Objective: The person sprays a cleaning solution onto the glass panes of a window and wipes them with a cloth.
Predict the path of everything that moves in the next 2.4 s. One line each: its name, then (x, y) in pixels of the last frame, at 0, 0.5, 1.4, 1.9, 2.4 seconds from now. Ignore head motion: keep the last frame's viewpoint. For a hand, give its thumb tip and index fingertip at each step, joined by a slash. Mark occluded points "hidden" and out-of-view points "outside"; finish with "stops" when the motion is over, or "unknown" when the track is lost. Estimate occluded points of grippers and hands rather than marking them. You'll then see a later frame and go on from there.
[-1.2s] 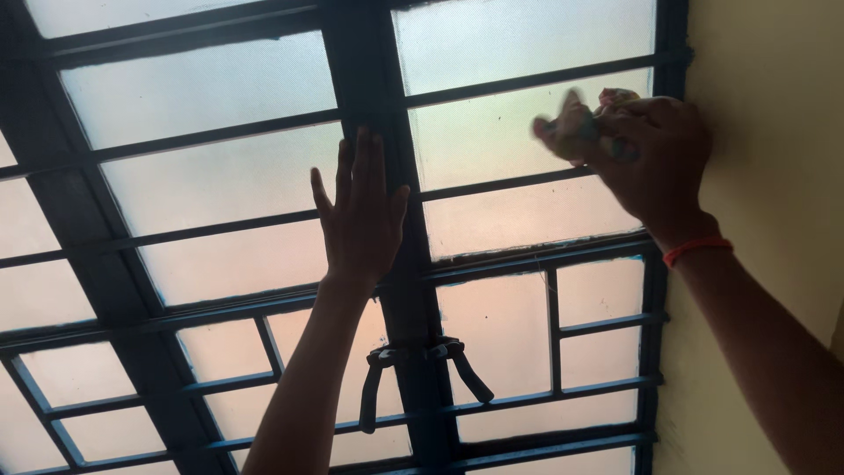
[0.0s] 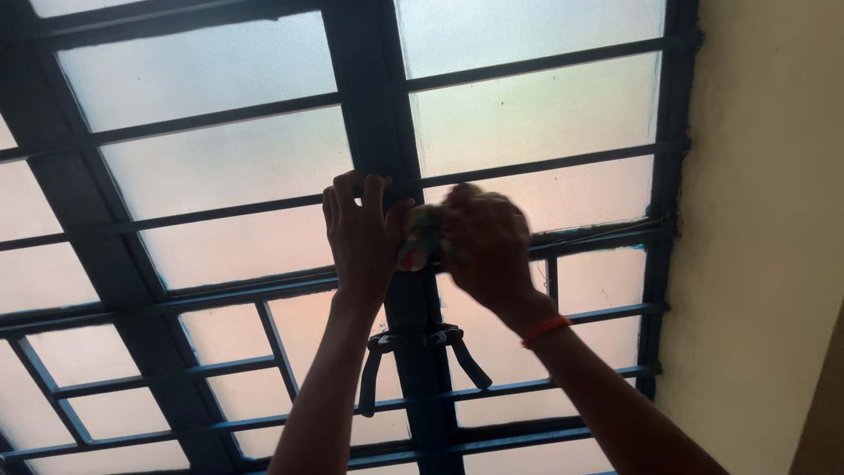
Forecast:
multicolored cloth: (442, 232) (580, 198) (491, 218) (486, 206) (499, 194)
left hand: (412, 200)/(384, 184) (416, 217)/(382, 174) (408, 217)/(378, 174) stops
right hand: (439, 245)/(447, 204) (563, 213)/(575, 185) (489, 232)/(506, 198) (481, 218)/(498, 180) (484, 209)/(513, 173)

